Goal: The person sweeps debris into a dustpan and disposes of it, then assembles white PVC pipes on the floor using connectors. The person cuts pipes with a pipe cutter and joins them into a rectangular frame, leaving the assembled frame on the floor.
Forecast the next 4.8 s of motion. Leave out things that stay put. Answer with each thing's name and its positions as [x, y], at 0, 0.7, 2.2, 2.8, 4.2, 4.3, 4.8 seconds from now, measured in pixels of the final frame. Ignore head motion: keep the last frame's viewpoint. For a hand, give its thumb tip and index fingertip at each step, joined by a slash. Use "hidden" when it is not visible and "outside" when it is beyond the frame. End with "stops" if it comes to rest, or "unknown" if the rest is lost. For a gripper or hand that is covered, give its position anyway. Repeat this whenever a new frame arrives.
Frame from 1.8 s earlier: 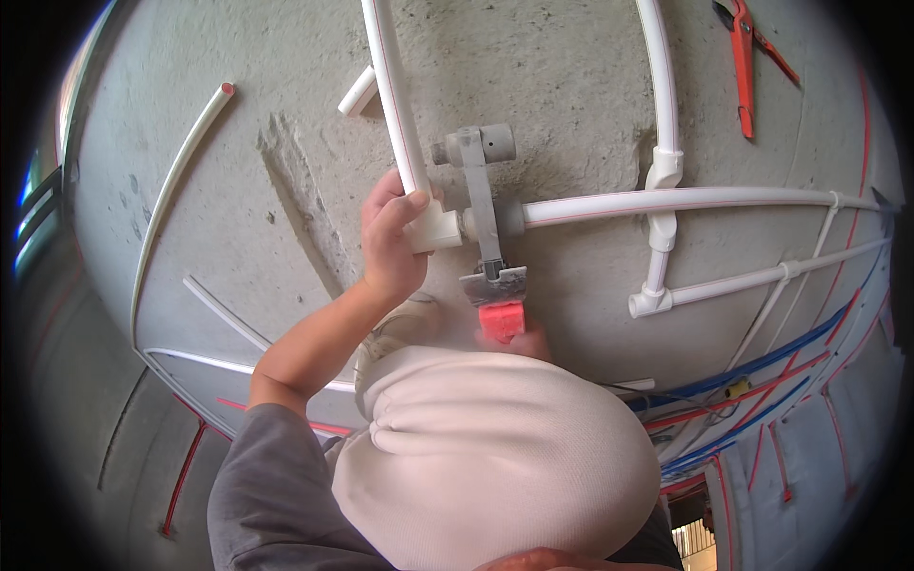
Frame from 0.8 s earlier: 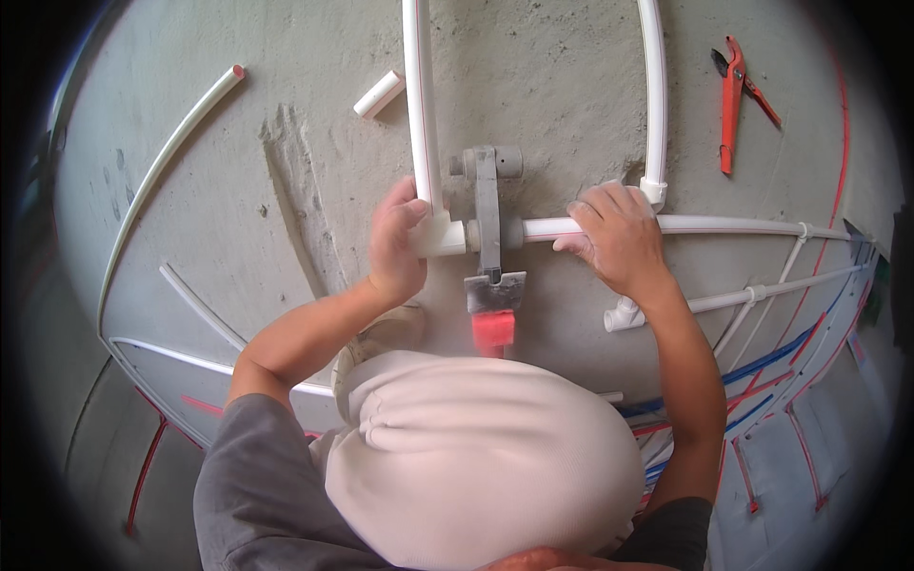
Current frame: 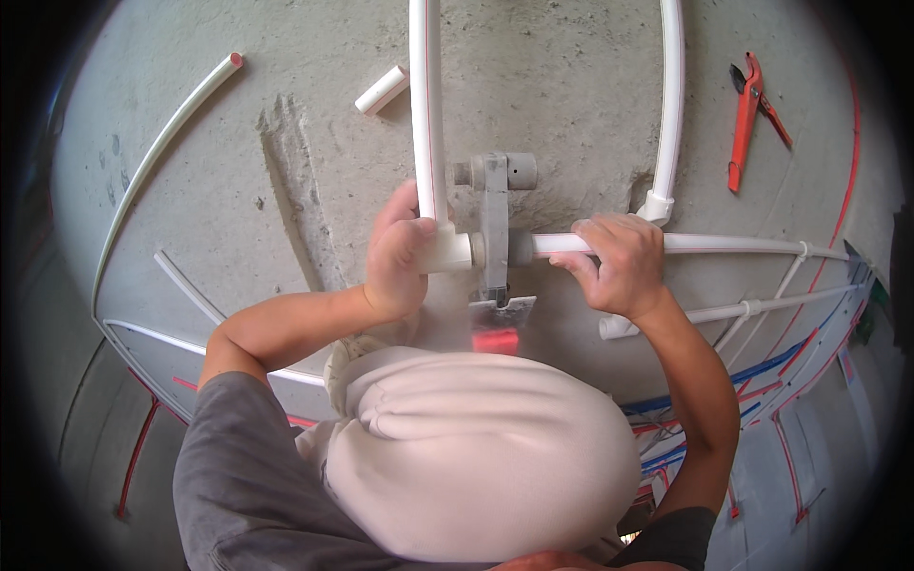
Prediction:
pipe welding tool with red handle: [498, 308] [498, 308] [498, 308] [498, 308] [480, 282] stops
white pipe with tee fitting: [426, 114] [425, 110] [425, 102] [424, 108] [422, 41] [421, 35] outside
long white pipe with red stripe: [683, 244] [686, 245] [680, 243] [681, 243] [722, 284] stops
left hand: [420, 222]/[447, 208] [423, 215]/[446, 202] [421, 195]/[444, 195] [423, 197]/[444, 195] [421, 205]/[434, 202] [416, 195]/[436, 199] [421, 172]/[448, 196]
right hand: [555, 258]/[586, 245] [552, 252]/[583, 248] [544, 241]/[579, 240] [543, 241]/[579, 240] [462, 331]/[464, 311] [464, 330]/[463, 314] [456, 318]/[463, 326]

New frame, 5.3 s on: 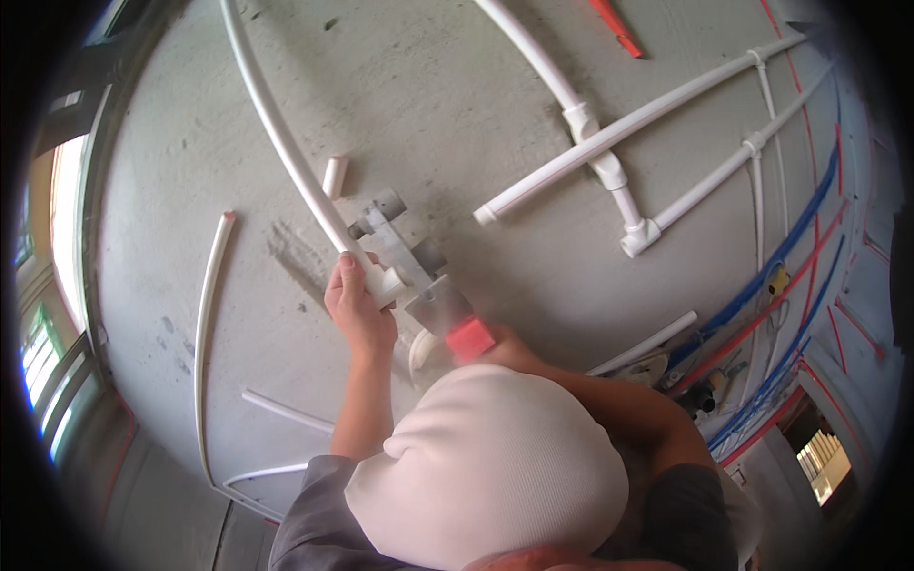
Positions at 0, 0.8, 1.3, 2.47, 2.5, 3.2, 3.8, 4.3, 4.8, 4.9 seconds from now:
pipe welding tool with red handle: [441, 305] [728, 214] [675, 95] [665, 82] [666, 81] [658, 93] [655, 99] [655, 104] [655, 91] [670, 82]
white pipe with tee fitting: [274, 128] [294, 174] [352, 120] [348, 99] [348, 97] [355, 91] [355, 82] [364, 77] [343, 71] [335, 63]
long white pipe with red stripe: [636, 121] [636, 121] [636, 121] [616, 133] [618, 132] [619, 129] [618, 126] [618, 127] [617, 136] [632, 136]
left hand: [345, 250]/[375, 254] [357, 274]/[381, 281] [416, 199]/[438, 216] [423, 194]/[444, 211] [424, 195]/[444, 210] [432, 195]/[445, 202] [434, 194]/[451, 204] [451, 196]/[453, 201] [430, 197]/[442, 199] [426, 190]/[437, 192]
right hand: [460, 353]/[461, 341] [645, 269]/[649, 278] [634, 150]/[637, 152] [632, 124]/[631, 123] [632, 123]/[631, 123] [624, 122]/[625, 121] [622, 123]/[621, 124] [619, 124]/[620, 123] [616, 126]/[613, 132] [626, 129]/[622, 139]

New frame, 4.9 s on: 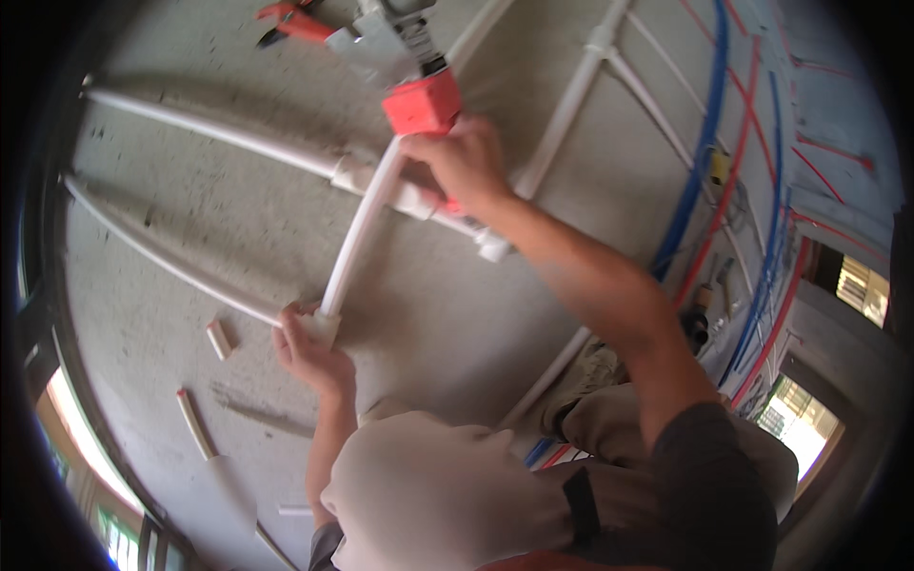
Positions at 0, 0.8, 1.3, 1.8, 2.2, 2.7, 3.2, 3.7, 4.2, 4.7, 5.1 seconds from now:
pipe welding tool with red handle: [408, 66] [604, 213] [593, 219] stops
white pipe with tee fitting: [160, 263] [164, 264] [190, 261] [216, 269] [244, 277] [250, 279] [246, 288] [266, 282] [221, 248] [187, 236] [183, 239]
long white pipe with red stripe: [391, 164] [404, 135] [404, 135] [405, 117] [393, 165] [386, 171] [389, 173] [401, 166] [406, 150] stops
left hand: [282, 312]/[298, 303] [293, 299]/[302, 295] [313, 292]/[313, 289] [336, 335]/[318, 337] [346, 334]/[347, 358] [348, 337]/[343, 362] [345, 339]/[348, 359] [349, 331]/[349, 355] [350, 320]/[354, 341] [349, 314]/[356, 333] [345, 318]/[357, 333]
right hand: [415, 141]/[423, 149] [559, 245]/[555, 254] [555, 273]/[572, 288] [406, 192]/[391, 154] [405, 183]/[414, 155] [400, 184]/[411, 154] [404, 183]/[414, 153] [416, 178]/[419, 151] stops

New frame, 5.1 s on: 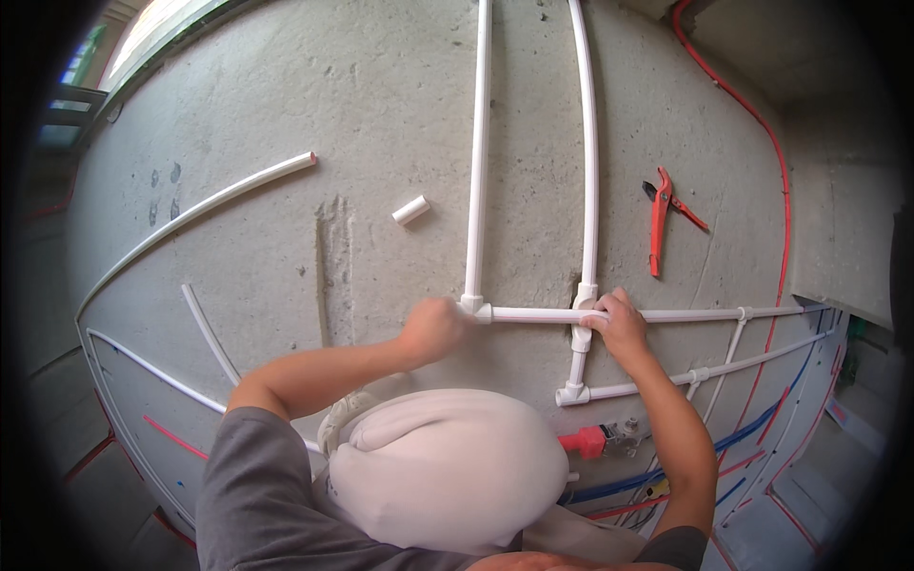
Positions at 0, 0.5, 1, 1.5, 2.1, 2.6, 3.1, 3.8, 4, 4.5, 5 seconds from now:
white pipe with tee fitting: [480, 143] [487, 158] [494, 179] [486, 174] [481, 208] [479, 200] [483, 158] [476, 185] [477, 190] [481, 155] [487, 121]
long white pipe with red stripe: [603, 315] [638, 315] [637, 314] [641, 315] [639, 315] [640, 316] [642, 315] [624, 316] [625, 316] [630, 316] [640, 317]
left hand: [469, 318]/[454, 330] [471, 320]/[446, 327] [461, 319]/[434, 327] [474, 317]/[444, 328] [474, 320]/[446, 328] [476, 318]/[450, 324] [477, 319]/[447, 323] [478, 319]/[450, 319] [478, 319]/[450, 318] [478, 322]/[449, 321] [485, 234]/[454, 231]
right hand: [582, 321]/[601, 316] [580, 322]/[598, 316] [577, 321]/[595, 315] [580, 322]/[597, 315] [585, 320]/[601, 315] [586, 319]/[601, 314] [581, 320]/[599, 310] [500, 295]/[502, 289] [517, 316]/[522, 308] [487, 329]/[494, 300] [483, 325]/[488, 305]

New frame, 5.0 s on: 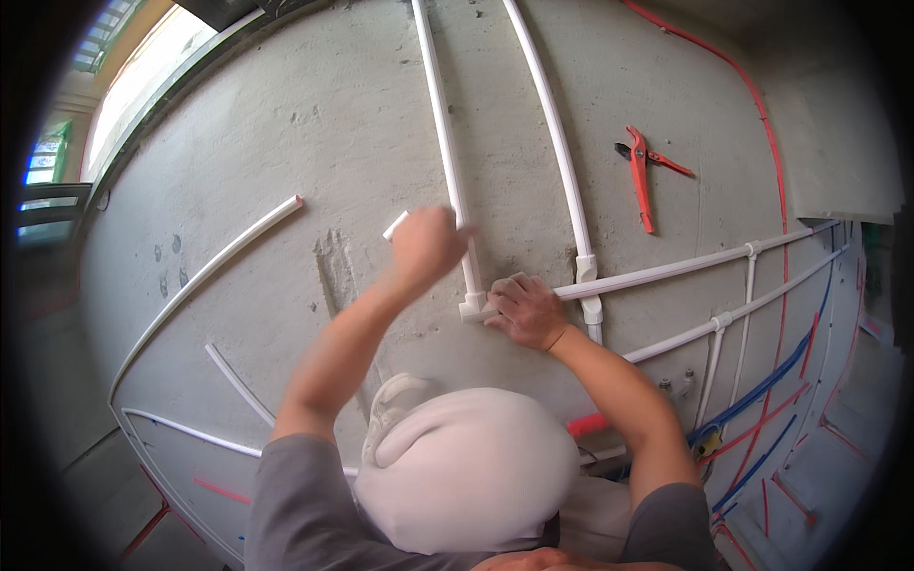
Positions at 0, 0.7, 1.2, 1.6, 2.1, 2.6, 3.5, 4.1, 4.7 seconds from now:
white pipe with tee fitting: [444, 136] [444, 136] [431, 128] [434, 125] [440, 135] [451, 167] [450, 152] [448, 162] [437, 134]
long white pipe with red stripe: [643, 276] [665, 272] [675, 276] [680, 276] [672, 274] [641, 278] [637, 278] [658, 271] [664, 272]
left hand: [474, 233]/[445, 238] [569, 101]/[565, 72] [443, 302]/[438, 303] [446, 307]/[446, 293] [446, 304]/[461, 294] [450, 314]/[453, 303] [472, 316]/[463, 301] [462, 319]/[456, 306] [457, 310]/[455, 299]
right hand: [494, 320]/[494, 299] [487, 324]/[491, 301] [480, 323]/[482, 303] [478, 321]/[479, 299] [479, 322]/[483, 300] [491, 322]/[493, 297] [494, 320]/[492, 294] [603, 235]/[609, 246] [593, 232]/[602, 239]

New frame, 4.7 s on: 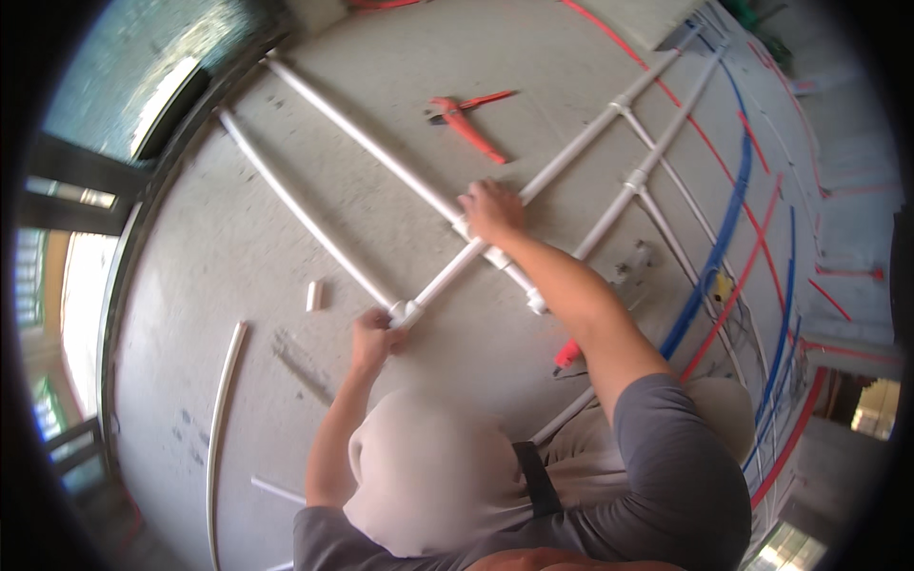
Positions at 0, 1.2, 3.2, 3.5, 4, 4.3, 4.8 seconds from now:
white pipe with tee fitting: [300, 214] [299, 198] [282, 202] [282, 202] [282, 202] [282, 202] hidden
long white pipe with red stripe: [540, 183] [539, 184] [518, 197] [518, 197] [518, 197] hidden hidden
left hand: [402, 330]/[396, 323] [422, 320]/[411, 312] [411, 361]/[392, 354] outside/[426, 565] outside outside outside
right hand: [464, 198]/[477, 197] [479, 185]/[493, 184] [685, 390]/[686, 378] [710, 504]/[707, 488] [722, 505]/[717, 478] unknown

